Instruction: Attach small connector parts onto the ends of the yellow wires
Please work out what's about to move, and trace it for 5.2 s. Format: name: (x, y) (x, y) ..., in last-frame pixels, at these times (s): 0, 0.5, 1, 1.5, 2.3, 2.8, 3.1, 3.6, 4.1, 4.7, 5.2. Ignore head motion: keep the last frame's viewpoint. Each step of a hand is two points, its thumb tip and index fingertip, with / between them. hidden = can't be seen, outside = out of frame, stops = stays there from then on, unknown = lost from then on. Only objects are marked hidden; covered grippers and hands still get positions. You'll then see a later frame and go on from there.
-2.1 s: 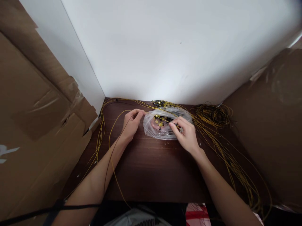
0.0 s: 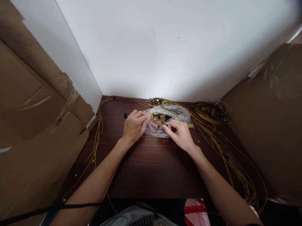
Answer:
yellow wire: (130, 133) (130, 134) (140, 143) (144, 150) (147, 155) (148, 161) (149, 160) (145, 149) (139, 146) (139, 145) (128, 142)
left hand: (148, 119)/(151, 120) (149, 120)/(151, 121) (161, 128)/(165, 125) (159, 125)/(162, 123) (158, 125)/(161, 125) (158, 126)/(161, 125) (159, 126)/(163, 125) (159, 125)/(161, 125) (159, 125)/(161, 124) (159, 125)/(161, 124) (159, 124)/(160, 121)
right hand: (164, 126)/(163, 129) (167, 124)/(163, 122) (163, 126)/(165, 123) (165, 124)/(163, 124) (163, 126)/(163, 125) (161, 126)/(162, 127) (162, 125)/(161, 125) (161, 125)/(161, 126) (164, 124)/(162, 124) (163, 125)/(162, 125) (160, 127)/(161, 123)

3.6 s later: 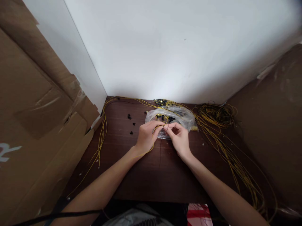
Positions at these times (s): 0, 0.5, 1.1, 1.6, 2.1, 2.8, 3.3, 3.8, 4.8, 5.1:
yellow wire: (149, 151) (143, 147) (143, 146) (132, 142) (134, 144) (134, 141) (143, 143) (155, 144) (133, 161) (136, 155)
small black connector cap: (165, 125) (165, 125) (165, 125) (165, 125) (167, 124) (166, 123) (191, 113) hidden hidden hidden
left hand: (163, 127)/(165, 126) (163, 126)/(165, 125) (164, 126)/(165, 126) (163, 125)/(164, 123) (161, 125)/(163, 124) (162, 126)/(163, 126) (149, 113)/(148, 111) (145, 111)/(148, 110) (161, 126)/(164, 120) (162, 125)/(163, 121)
right hand: (165, 126)/(165, 128) (168, 126)/(167, 125) (167, 127)/(166, 126) (164, 129)/(165, 124) (168, 127)/(167, 122) (168, 124)/(167, 122) (193, 113)/(194, 112) (180, 119)/(179, 116) (166, 128)/(163, 127) (166, 128)/(163, 128)

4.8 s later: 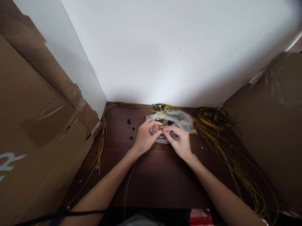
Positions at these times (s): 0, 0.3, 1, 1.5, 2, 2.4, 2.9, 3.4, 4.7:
yellow wire: (134, 166) (136, 161) (142, 154) (141, 151) (142, 153) (148, 154) (149, 155) (151, 154) (153, 155)
small black connector cap: hidden hidden hidden hidden (152, 122) (158, 123) (158, 126) (160, 125) (162, 128)
left hand: (160, 131)/(163, 125) (161, 130)/(162, 126) (157, 125)/(158, 122) (151, 120)/(150, 119) (153, 122)/(153, 121) (157, 125)/(158, 124) (158, 127)/(159, 126) (160, 127)/(160, 125) (163, 130)/(162, 129)
right hand: (165, 132)/(162, 132) (165, 133)/(162, 133) (172, 127)/(167, 126) (160, 130)/(159, 124) (165, 128)/(163, 128) (164, 128)/(163, 124) (163, 130)/(165, 127) stops

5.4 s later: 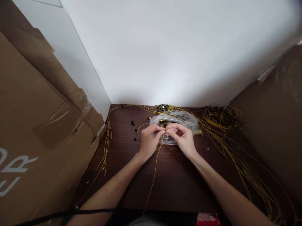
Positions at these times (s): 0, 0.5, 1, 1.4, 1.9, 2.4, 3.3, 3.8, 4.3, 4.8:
gold connector: (166, 129) (164, 130) (166, 132) (168, 130) (167, 130) (166, 128) (158, 124) (161, 124) (165, 127) (165, 129)
small black connector cap: hidden hidden hidden (166, 130) (166, 130) (163, 128) (156, 125) (159, 125) hidden hidden
left hand: (164, 131)/(166, 131) (162, 131)/(164, 133) (164, 133)/(165, 136) (166, 133)/(168, 131) (166, 132)/(167, 130) (164, 130)/(169, 127) (158, 127)/(160, 124) (161, 127)/(162, 124) (164, 130)/(166, 127) (165, 131)/(166, 128)
right hand: (167, 131)/(167, 128) (165, 131)/(166, 134) (166, 134)/(168, 136) (168, 133)/(169, 129) (169, 132)/(168, 129) (173, 128)/(171, 127) (168, 134)/(163, 130) (166, 133)/(163, 132) (168, 129)/(166, 128) (167, 128)/(166, 129)

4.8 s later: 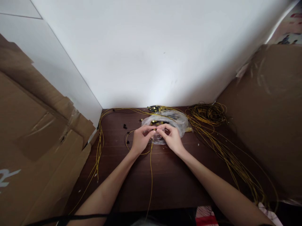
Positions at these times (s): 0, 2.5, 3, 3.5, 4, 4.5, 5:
yellow wire: (151, 154) (249, 123) (231, 142) hidden hidden hidden hidden
left hand: (155, 132)/(157, 129) (159, 104)/(155, 103) (160, 110)/(161, 108) (153, 115)/(158, 112) (149, 119)/(154, 113) (151, 119)/(155, 115) (153, 118)/(155, 116)

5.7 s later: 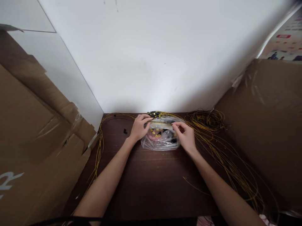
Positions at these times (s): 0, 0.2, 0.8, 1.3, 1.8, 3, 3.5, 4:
second yellow wire: (128, 116) (126, 115) (127, 118) (126, 118) (132, 117) (150, 138) (158, 164) (175, 217)
small bunch of yellow wires: (100, 143) (100, 143) (100, 143) (100, 144) (112, 134) (117, 141) stops
left hand: (150, 122)/(154, 119) (146, 118)/(152, 117) (93, 199)/(102, 193) (102, 185)/(105, 184) (129, 163)/(136, 160) (130, 149)/(133, 149) stops
right hand: (174, 125)/(171, 125) (171, 128)/(169, 125) (169, 133)/(165, 130) (165, 136)/(161, 132) (157, 146)/(151, 143) (176, 127)/(173, 126) unknown

